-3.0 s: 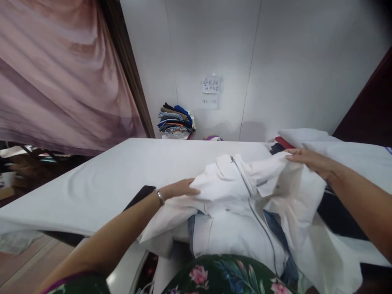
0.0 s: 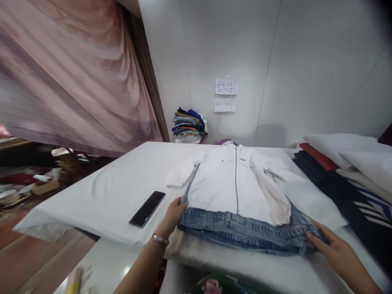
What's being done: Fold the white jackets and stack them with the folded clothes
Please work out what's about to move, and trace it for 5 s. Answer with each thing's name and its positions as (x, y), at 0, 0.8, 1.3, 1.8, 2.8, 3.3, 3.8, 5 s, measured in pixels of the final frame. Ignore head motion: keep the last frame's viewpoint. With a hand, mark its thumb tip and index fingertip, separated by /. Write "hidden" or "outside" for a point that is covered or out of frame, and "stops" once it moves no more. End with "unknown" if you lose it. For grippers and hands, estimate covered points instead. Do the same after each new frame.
right hand: (308, 233)/(307, 223) (283, 200)/(281, 194) (308, 200)/(314, 193) unknown

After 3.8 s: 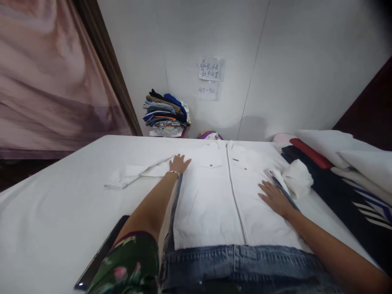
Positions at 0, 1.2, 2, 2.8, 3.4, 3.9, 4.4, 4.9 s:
white zip jacket with denim hem: (232, 204) (236, 204) (233, 202) (231, 203) (240, 209) (247, 213) (248, 214) (237, 214)
left hand: (191, 161)/(185, 157) (176, 225)/(170, 210) (189, 239)/(186, 221) (191, 238)/(185, 221) (203, 228)/(198, 213) (281, 210)/(280, 205) (271, 137)/(272, 137) (217, 84)/(219, 88)
right hand: (261, 195)/(259, 186) (320, 247)/(306, 227) (307, 192)/(311, 178) (298, 182)/(296, 174) (353, 174)/(361, 161) (297, 244)/(290, 217) (322, 251)/(312, 227) (263, 257)/(248, 234)

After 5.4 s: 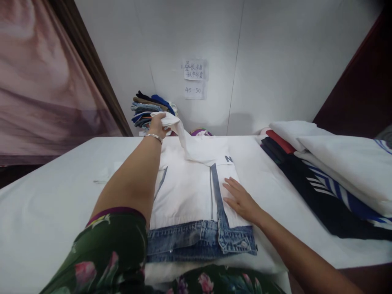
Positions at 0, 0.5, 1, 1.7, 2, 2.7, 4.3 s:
right hand: (224, 202)/(220, 190) (224, 191)/(222, 186) (236, 185)/(233, 178) (231, 167)/(232, 158) (219, 150)/(223, 142) (215, 153)/(218, 150) (232, 214)/(225, 198)

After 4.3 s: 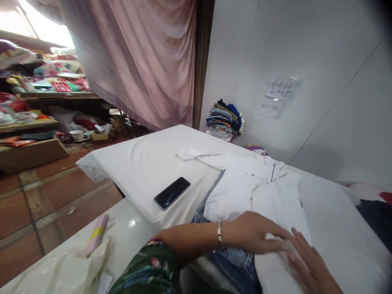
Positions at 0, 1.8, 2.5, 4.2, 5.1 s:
white zip jacket with denim hem: (254, 204) (255, 212) (258, 223) (279, 224) (273, 229)
left hand: (279, 240)/(281, 230) (268, 130)/(269, 128) (213, 200)/(209, 190) (255, 236)/(259, 222) (256, 241)/(259, 231)
right hand: (283, 262)/(281, 238) (281, 211)/(286, 192) (307, 132)/(308, 125) (279, 277)/(255, 239) (257, 184)/(259, 173)

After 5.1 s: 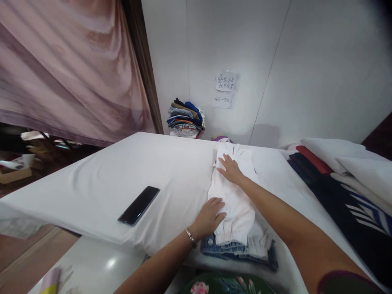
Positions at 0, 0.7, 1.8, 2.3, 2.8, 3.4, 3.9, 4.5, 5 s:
white zip jacket with denim hem: (236, 200) (237, 199) (200, 202) (203, 202) (220, 200) (218, 198) (218, 201) (222, 198) (221, 201)
left hand: (225, 214)/(227, 206) (210, 208)/(202, 200) (158, 209)/(167, 192) (159, 207)/(170, 195) (186, 173)/(190, 171) (205, 192)/(207, 184) (206, 192)/(207, 183) (206, 192)/(207, 183) (207, 190)/(208, 179)
right hand: (219, 168)/(220, 159) (253, 169)/(256, 165) (263, 176)/(266, 171) unknown

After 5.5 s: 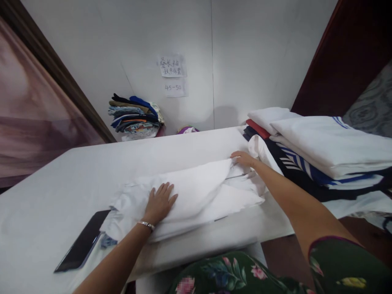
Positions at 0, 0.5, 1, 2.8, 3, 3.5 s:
white zip jacket with denim hem: (191, 196) (191, 196) (190, 197) (213, 190) stops
left hand: (174, 196)/(173, 186) (174, 196)/(174, 186) (175, 196)/(174, 186) (154, 213)/(150, 202) (135, 209)/(131, 201) (128, 201)/(121, 204)
right hand: (236, 161)/(229, 158) (234, 166)/(230, 166) (231, 162)/(225, 157) (222, 181)/(219, 173) (219, 179)/(216, 172) (199, 213)/(193, 204)

